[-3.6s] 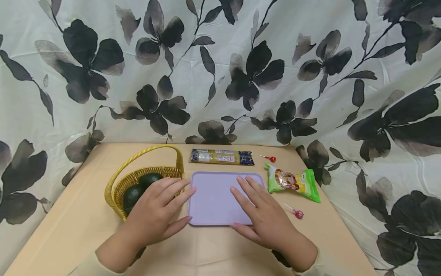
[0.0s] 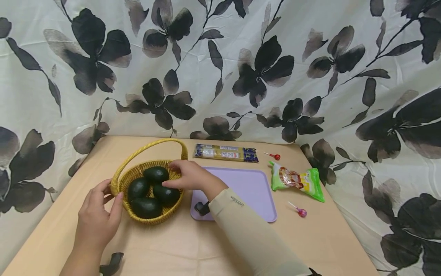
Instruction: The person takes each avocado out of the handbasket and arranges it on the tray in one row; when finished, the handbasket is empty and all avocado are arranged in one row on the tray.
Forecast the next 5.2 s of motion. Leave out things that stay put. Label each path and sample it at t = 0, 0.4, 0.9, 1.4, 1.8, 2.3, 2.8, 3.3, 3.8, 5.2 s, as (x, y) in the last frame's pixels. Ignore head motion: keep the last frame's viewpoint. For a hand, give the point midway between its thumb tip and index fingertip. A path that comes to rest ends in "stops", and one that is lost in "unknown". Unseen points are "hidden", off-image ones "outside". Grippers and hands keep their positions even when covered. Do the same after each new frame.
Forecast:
dark green avocado: (167, 195) (167, 195) (167, 195) (168, 197) (168, 197) (168, 196) (166, 190) (166, 183) (171, 178) (198, 178)
right hand: (162, 176) (160, 181) (161, 189) (161, 193) (159, 194) (160, 194) (159, 191) (157, 181) (160, 174) (191, 180)

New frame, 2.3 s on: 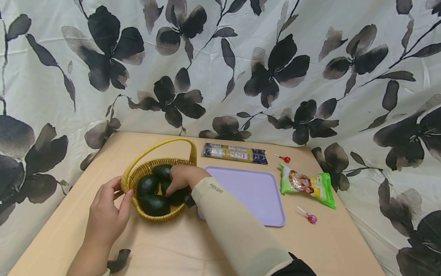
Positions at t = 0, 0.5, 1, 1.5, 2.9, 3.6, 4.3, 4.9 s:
dark green avocado: (176, 195) (175, 190) (175, 182) (180, 177) (207, 179) (208, 186) stops
right hand: (169, 193) (168, 189) (166, 180) (169, 173) (200, 180) (202, 184) (203, 181) (199, 173)

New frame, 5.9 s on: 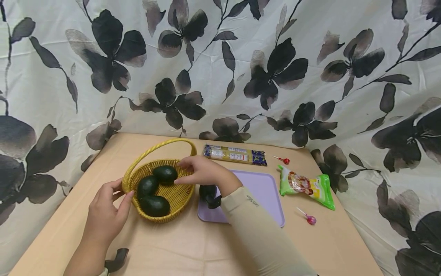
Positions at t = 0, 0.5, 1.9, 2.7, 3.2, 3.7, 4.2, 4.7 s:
dark green avocado: (154, 205) (154, 205) (154, 205) (155, 206) (163, 198) (163, 190) (165, 183) (173, 175)
right hand: (173, 176) (164, 182) (149, 201) (151, 206) (153, 198) (149, 191) (151, 182) (158, 174)

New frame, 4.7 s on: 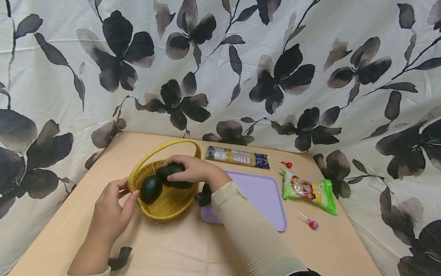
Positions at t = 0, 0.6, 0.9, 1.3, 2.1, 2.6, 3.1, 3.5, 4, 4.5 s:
dark green avocado: (179, 176) (191, 172) (197, 173) (208, 173) (225, 175) (228, 182) (228, 188) (228, 191) stops
right hand: (164, 174) (178, 172) (186, 171) (198, 170) (216, 170) (220, 176) (222, 181) stops

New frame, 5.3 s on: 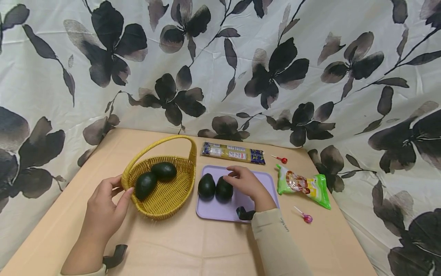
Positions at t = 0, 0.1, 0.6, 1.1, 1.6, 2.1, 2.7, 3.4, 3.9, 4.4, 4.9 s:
right hand: (223, 174) (222, 172) (213, 169) (200, 167) (187, 164) (178, 163) (170, 162) (162, 161) (160, 164) (160, 163) (158, 170)

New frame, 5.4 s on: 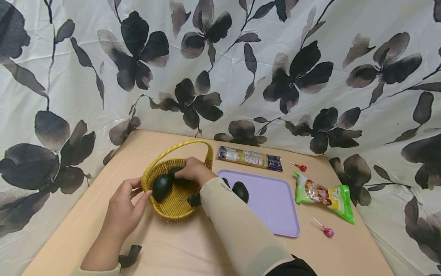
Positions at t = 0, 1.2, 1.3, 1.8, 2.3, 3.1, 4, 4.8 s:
dark green avocado: (179, 175) (187, 172) (187, 171) (191, 171) (201, 173) (227, 169) (250, 178) (257, 188)
right hand: (178, 175) (175, 168) (175, 166) (179, 169) (189, 170) (220, 164) (247, 173) (255, 183)

